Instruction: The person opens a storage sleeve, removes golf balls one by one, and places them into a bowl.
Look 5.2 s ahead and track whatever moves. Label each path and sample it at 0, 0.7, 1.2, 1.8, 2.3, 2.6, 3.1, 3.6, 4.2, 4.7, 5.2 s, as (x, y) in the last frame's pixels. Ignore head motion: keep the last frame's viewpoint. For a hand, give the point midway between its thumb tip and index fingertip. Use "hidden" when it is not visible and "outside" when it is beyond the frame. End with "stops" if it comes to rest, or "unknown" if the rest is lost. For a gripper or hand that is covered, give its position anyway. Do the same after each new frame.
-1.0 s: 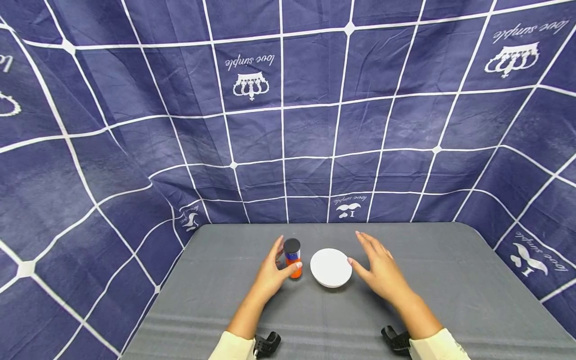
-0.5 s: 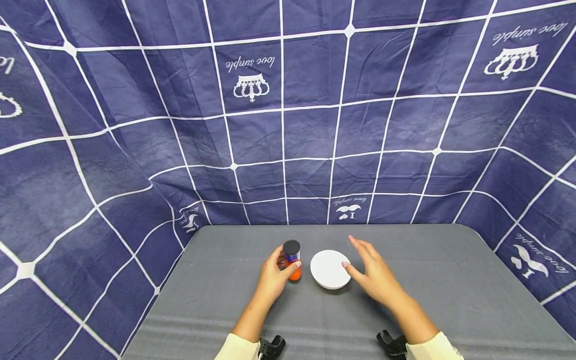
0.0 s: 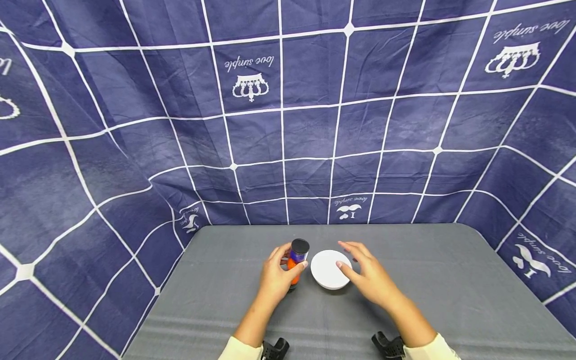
clear plastic sleeve tube: (296, 264) (306, 266) (307, 270) (308, 275) (306, 274) (307, 273) (307, 273) (301, 266) (296, 266) stops
black round cap: (300, 246) (318, 257) (322, 263) (324, 269) (328, 265) (326, 264) (327, 262) (334, 259) (354, 253) (363, 259) (364, 269)
blue golf ball: (298, 255) (311, 262) (313, 267) (314, 273) (313, 271) (315, 270) (314, 269) (306, 260) (298, 255) (296, 254) (291, 256)
orange-yellow golf ball: (293, 264) (302, 269) (304, 273) (304, 277) (302, 276) (303, 275) (303, 275) (298, 269) (294, 266) stops
left hand: (299, 257) (313, 267) (315, 271) (316, 278) (315, 275) (316, 275) (316, 272) (308, 264) (298, 258) (296, 260) (293, 264)
right hand: (337, 257) (321, 263) (316, 268) (317, 274) (322, 270) (321, 269) (322, 266) (330, 262) (349, 255) (360, 261) (359, 274)

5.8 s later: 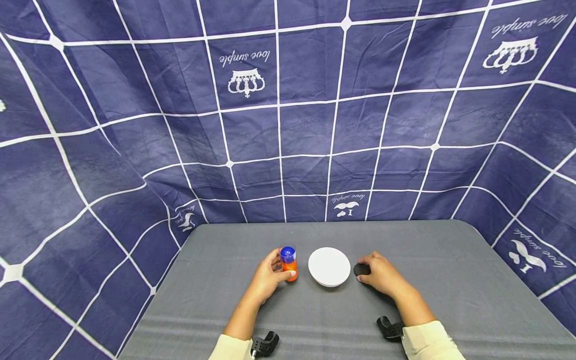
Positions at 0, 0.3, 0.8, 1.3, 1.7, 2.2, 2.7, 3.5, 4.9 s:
clear plastic sleeve tube: (289, 264) (289, 264) (287, 262) (290, 260) (293, 257) (302, 259) (304, 263) stops
blue golf ball: (287, 255) (287, 254) (287, 249) (292, 246) (300, 246) (312, 253) (316, 260) (320, 263) (327, 258)
orange-yellow golf ball: (289, 267) (289, 266) (287, 262) (289, 260) (292, 257) (300, 260) (302, 264) stops
orange-yellow golf ball: (292, 277) (292, 276) (287, 275) (288, 274) (284, 265) (291, 266) hidden hidden hidden
left hand: (288, 265) (288, 264) (285, 259) (289, 257) (295, 257) (305, 262) (306, 265) stops
right hand: (358, 276) (356, 274) (356, 259) (350, 248) (343, 248) (333, 254) (325, 262) (321, 267) (325, 262)

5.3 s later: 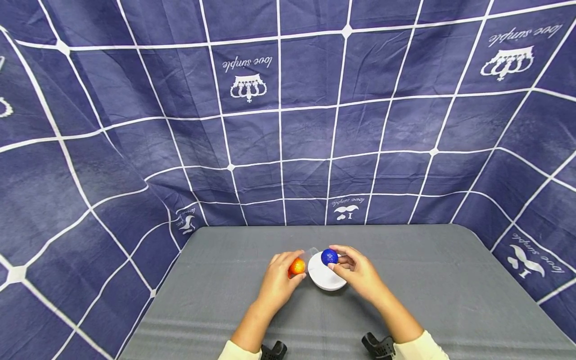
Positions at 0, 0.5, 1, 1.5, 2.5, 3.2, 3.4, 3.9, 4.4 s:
blue golf ball: (329, 257) (327, 262) (323, 271) (322, 274) stops
right hand: (327, 260) (323, 266) (319, 275) (318, 278) (317, 273) (324, 262) stops

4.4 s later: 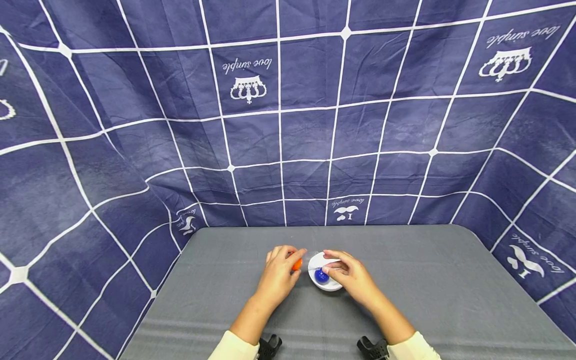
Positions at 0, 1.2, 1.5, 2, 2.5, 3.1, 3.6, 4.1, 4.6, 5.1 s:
clear plastic sleeve tube: (300, 263) (298, 261) (298, 261) (298, 262) (298, 263) (298, 263) (297, 262) (293, 261) (290, 260) (288, 261)
orange-yellow golf ball: (297, 264) (322, 264) (324, 264) (324, 263) (325, 263) (329, 260) (329, 265) (326, 273) (325, 276) (324, 278)
orange-yellow golf ball: hidden (307, 264) (308, 265) (305, 265) hidden hidden (291, 271) (288, 268) (285, 268) (283, 269)
left hand: (300, 264) (303, 265) (302, 266) (303, 267) (303, 267) (301, 264) (298, 262) (294, 259) (289, 259) (287, 259)
right hand: (322, 264) (320, 267) (321, 268) (322, 267) (321, 266) (327, 264) (325, 268) (322, 276) (320, 281) (321, 282)

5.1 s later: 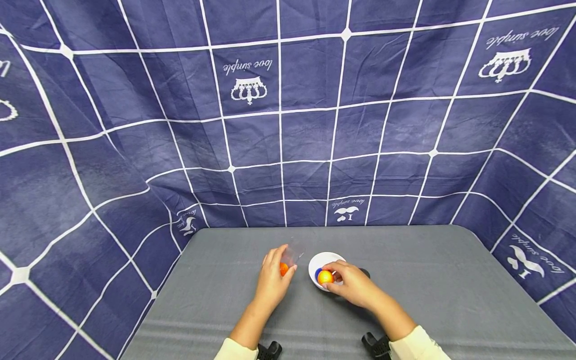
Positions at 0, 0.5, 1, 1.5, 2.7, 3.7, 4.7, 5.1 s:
orange-yellow golf ball: (284, 269) (284, 269) (284, 270) (283, 268) hidden hidden (320, 266) (324, 268)
left hand: (288, 259) (288, 261) (288, 261) (288, 261) (297, 262) (302, 264) stops
right hand: (322, 283) (324, 285) (323, 285) (323, 283) (323, 267) (322, 269) stops

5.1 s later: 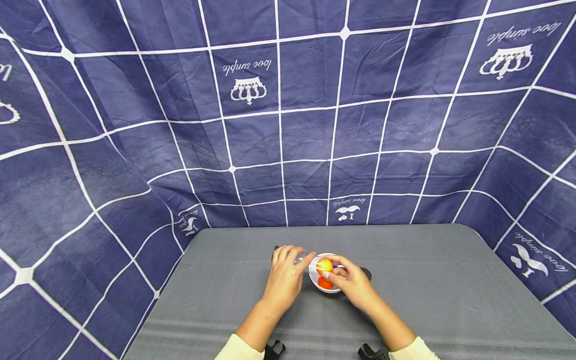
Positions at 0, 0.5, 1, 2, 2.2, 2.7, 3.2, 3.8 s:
clear plastic sleeve tube: (298, 259) (298, 261) (298, 263) (296, 260) (294, 260) (291, 259) (288, 262) (287, 264)
orange-yellow golf ball: (325, 267) (326, 265) (326, 261) (335, 263) (336, 265) (337, 275) (337, 279) (333, 283)
left hand: (304, 266) (304, 265) (304, 265) (294, 261) (292, 261) (291, 263) stops
right hand: (321, 271) (322, 269) (324, 265) (332, 266) (333, 268) (333, 279) (332, 284) (331, 286)

